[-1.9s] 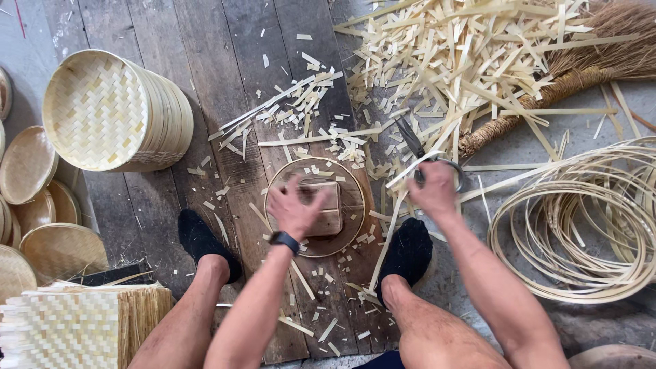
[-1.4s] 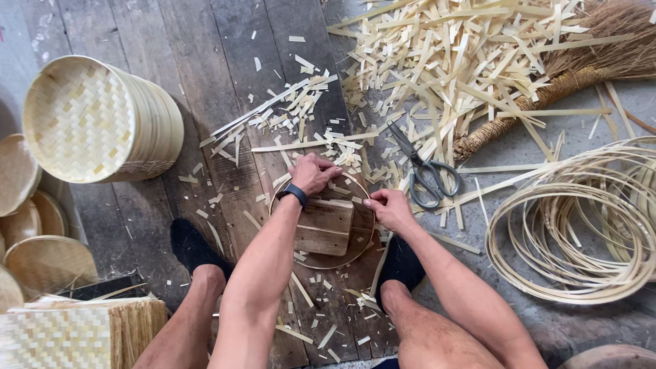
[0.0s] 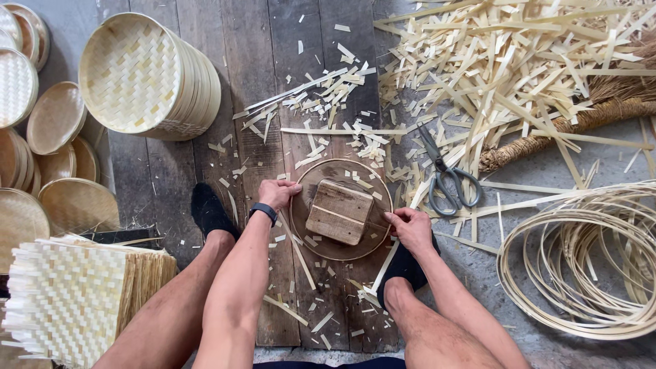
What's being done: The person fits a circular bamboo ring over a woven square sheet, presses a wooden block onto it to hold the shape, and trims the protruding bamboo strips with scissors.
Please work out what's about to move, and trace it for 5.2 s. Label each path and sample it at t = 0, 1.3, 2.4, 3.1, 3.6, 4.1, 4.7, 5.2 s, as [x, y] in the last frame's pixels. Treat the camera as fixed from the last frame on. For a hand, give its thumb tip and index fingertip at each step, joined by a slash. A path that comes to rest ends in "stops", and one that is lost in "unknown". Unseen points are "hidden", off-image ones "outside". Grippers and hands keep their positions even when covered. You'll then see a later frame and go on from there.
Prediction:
round wooden mold with block handle: [340, 210] [340, 201] [375, 197] [370, 197] [350, 201] [331, 206] stops
round woven bamboo tray: [340, 210] [341, 200] [331, 183] [306, 187] [335, 191] [342, 159] [113, 70] [116, 73]
left hand: [299, 188]/[294, 186] [327, 238]/[329, 236] [293, 192]/[297, 168] [241, 165]/[254, 161] [332, 175]/[318, 154] [309, 214]/[324, 201] [147, 124]/[151, 109] [148, 128]/[154, 113]
right hand: [387, 214]/[389, 215] [385, 221]/[386, 223] [380, 215]/[395, 170] [410, 207]/[395, 209] [406, 220]/[405, 212] [400, 225]/[401, 219] [395, 224]/[398, 219] [393, 223]/[397, 217]

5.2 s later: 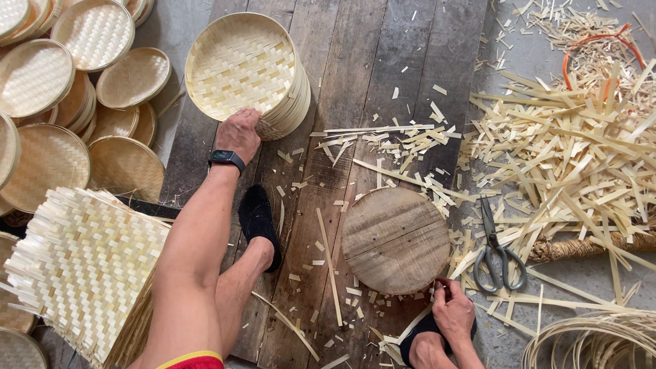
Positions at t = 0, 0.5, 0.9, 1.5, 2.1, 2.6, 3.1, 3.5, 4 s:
round woven bamboo tray: [241, 68] [259, 79] stops
square woven bamboo sheet: [90, 269] [90, 269] [93, 266] [91, 262] [108, 239] [160, 207] [409, 251] [402, 241] [409, 237]
left hand: [248, 123]/[258, 112] [227, 140]/[233, 118] [161, 303]/[119, 284] [148, 303]/[123, 295] [151, 254]/[150, 251] [150, 244]/[157, 240] [379, 318]/[390, 297] [352, 229]/[347, 225] [379, 244]/[375, 205]
right hand: [438, 285]/[440, 280] [441, 285]/[442, 280] [443, 281]/[444, 279] [447, 279]/[445, 276] [448, 279]/[445, 276] [451, 279]/[448, 276] [456, 275]/[456, 269] [453, 271]/[457, 266] [459, 267]/[462, 263]

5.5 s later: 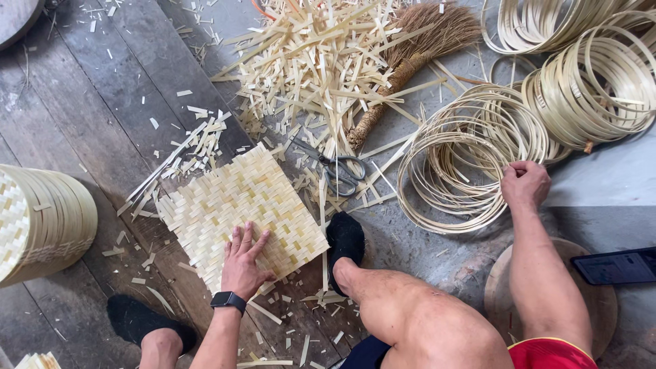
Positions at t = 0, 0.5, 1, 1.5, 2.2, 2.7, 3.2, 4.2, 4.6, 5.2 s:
square woven bamboo sheet: hidden [247, 223] [256, 209] stops
thin bamboo ring: [458, 176] [435, 147] [253, 132] [240, 216] [261, 244] [239, 217] [242, 203] [257, 214] [256, 215] [258, 209]
right hand: [507, 168]/[513, 169] [494, 138]/[499, 134] [294, 177]/[298, 158] [277, 132]/[283, 165] [280, 163]/[312, 178] [286, 141]/[302, 168] [295, 138]/[298, 164] [294, 186]/[294, 173] [293, 187]/[296, 179] [295, 180]/[299, 174]

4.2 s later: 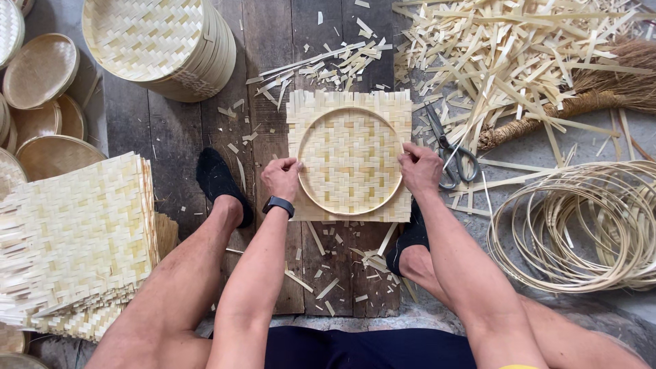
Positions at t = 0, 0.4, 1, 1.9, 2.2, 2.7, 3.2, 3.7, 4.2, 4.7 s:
square woven bamboo sheet: [350, 156] [350, 156] [350, 156] [350, 156] [348, 150] [351, 150] [345, 153] [345, 162] [345, 171] [349, 168]
left hand: [299, 164]/[292, 159] [298, 164]/[291, 159] [300, 163]/[294, 159] [302, 159]/[294, 156] [357, 114]/[353, 98] [354, 105]/[352, 98] [354, 106]/[348, 111] [355, 108]/[350, 118] [351, 113]/[346, 126] [311, 107]/[308, 98]
right hand: [400, 156]/[406, 144] [398, 156]/[404, 151] [403, 151]/[409, 147] [398, 151]/[404, 138] [340, 213]/[333, 167] [321, 206]/[328, 169] [344, 137]/[347, 126] [371, 99]/[377, 106] [379, 116]/[377, 136] [319, 114]/[320, 112]

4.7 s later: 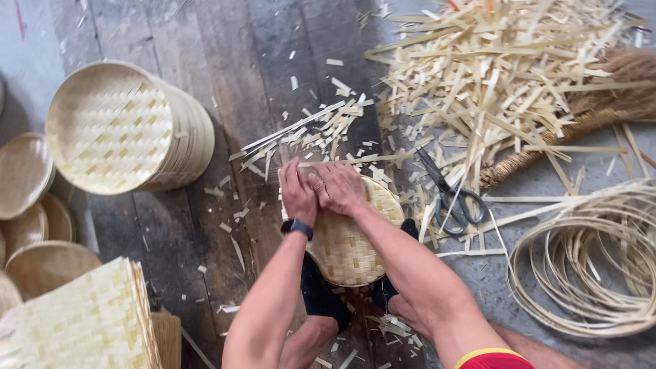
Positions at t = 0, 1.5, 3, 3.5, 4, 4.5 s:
metal scissors: [446, 190] [446, 190] [429, 197] [451, 206] [429, 228] [398, 216]
left hand: [300, 173]/[296, 161] [284, 239]/[283, 236] [375, 257]/[350, 203] [368, 263]/[347, 205] [368, 250]/[339, 204] [368, 251]/[345, 204]
right hand: [310, 179]/[311, 173] [399, 244]/[405, 222] [433, 229]/[444, 213] [432, 228]/[433, 228] [411, 249]/[425, 249] [408, 227]/[422, 223]

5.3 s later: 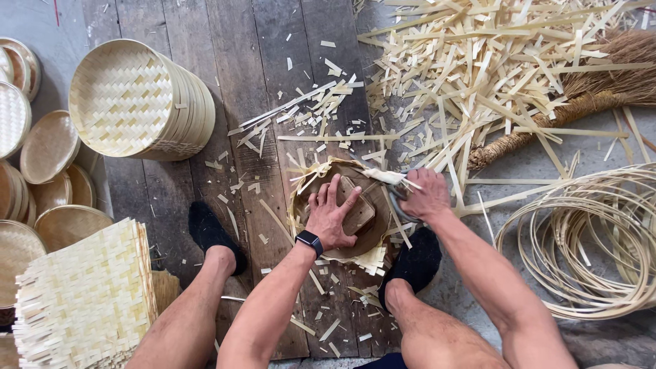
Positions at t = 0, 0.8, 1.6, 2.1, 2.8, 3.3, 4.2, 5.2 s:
metal scissors: [395, 186] [403, 184] [404, 188] [406, 194] [387, 186] [385, 187] [389, 187] [379, 186]
round wooden mold with block handle: [344, 209] [342, 209] [337, 212] [336, 213] stops
left hand: [351, 242]/[360, 189] [362, 235]/[360, 187] [362, 222]/[325, 181] [364, 228]/[322, 183] [352, 245]/[339, 186] [336, 254]/[352, 194] [356, 239]/[342, 186] [347, 248]/[330, 186]
right hand: [402, 192]/[415, 183] [418, 185]/[427, 186] [419, 191]/[428, 187] [418, 194]/[428, 192] [396, 189]/[417, 179] [404, 191]/[411, 182] [406, 190]/[419, 185] [398, 197]/[408, 177]

